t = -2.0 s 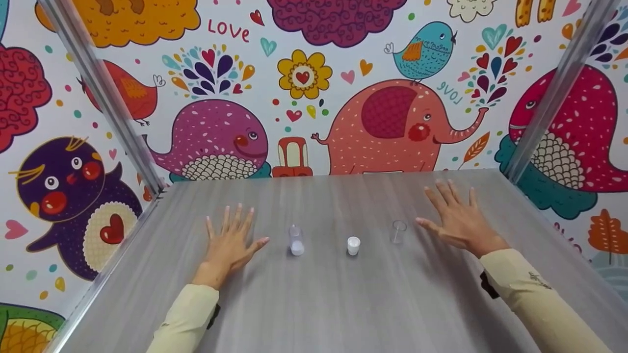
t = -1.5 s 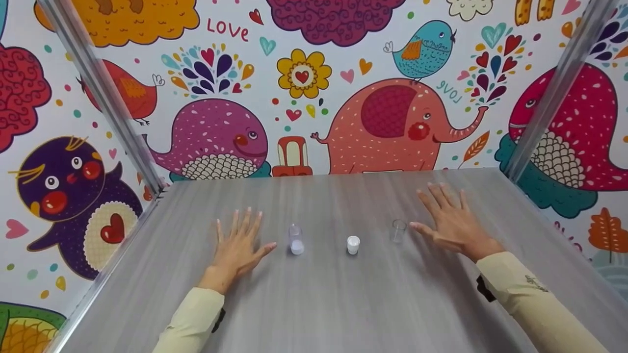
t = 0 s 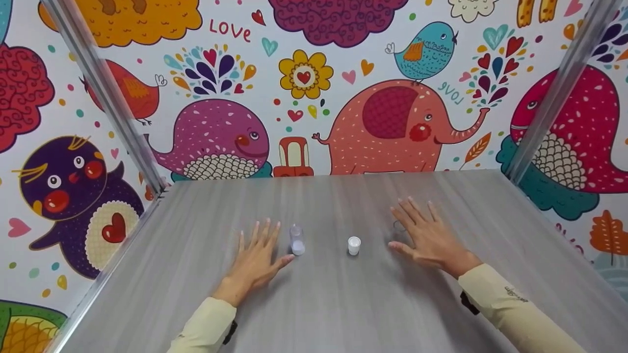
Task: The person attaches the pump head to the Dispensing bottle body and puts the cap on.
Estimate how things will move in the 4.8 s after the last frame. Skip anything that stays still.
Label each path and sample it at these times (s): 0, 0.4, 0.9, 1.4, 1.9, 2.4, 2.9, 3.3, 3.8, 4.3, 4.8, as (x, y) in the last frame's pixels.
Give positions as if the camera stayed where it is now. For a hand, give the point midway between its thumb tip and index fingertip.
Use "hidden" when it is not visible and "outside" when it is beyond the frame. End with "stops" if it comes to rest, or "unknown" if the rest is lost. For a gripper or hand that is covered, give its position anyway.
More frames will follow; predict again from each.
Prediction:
left hand: (285, 245) (287, 246) (288, 248) (290, 246) (293, 243) (295, 241) (299, 238) stops
right hand: (390, 232) (385, 235) (376, 237) (370, 238) (364, 239) (360, 242) (356, 246) (354, 248) stops

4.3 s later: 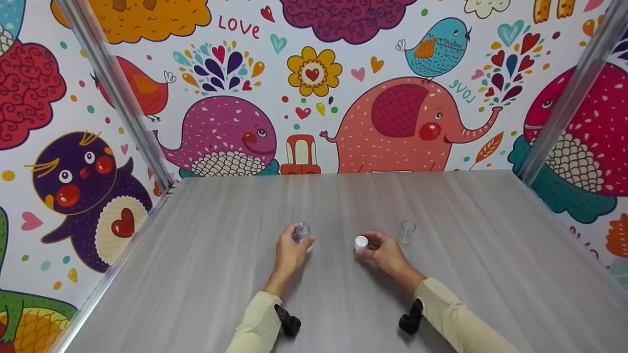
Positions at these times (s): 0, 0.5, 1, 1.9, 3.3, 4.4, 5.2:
white pump head: (361, 244) (361, 243) (360, 241) (357, 233) (340, 214) (329, 212) (314, 217)
right hand: (359, 250) (358, 251) (359, 250) (354, 239) (336, 220) (325, 218) (313, 222)

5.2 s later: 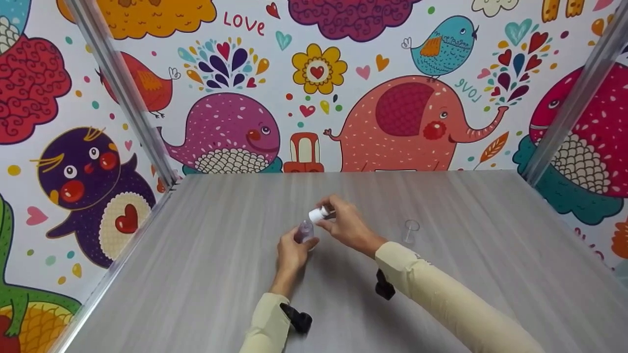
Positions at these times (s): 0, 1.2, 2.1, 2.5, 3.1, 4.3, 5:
white pump head: (318, 215) (306, 216) stops
right hand: (317, 220) (304, 222) (302, 223) (303, 226) (304, 221) stops

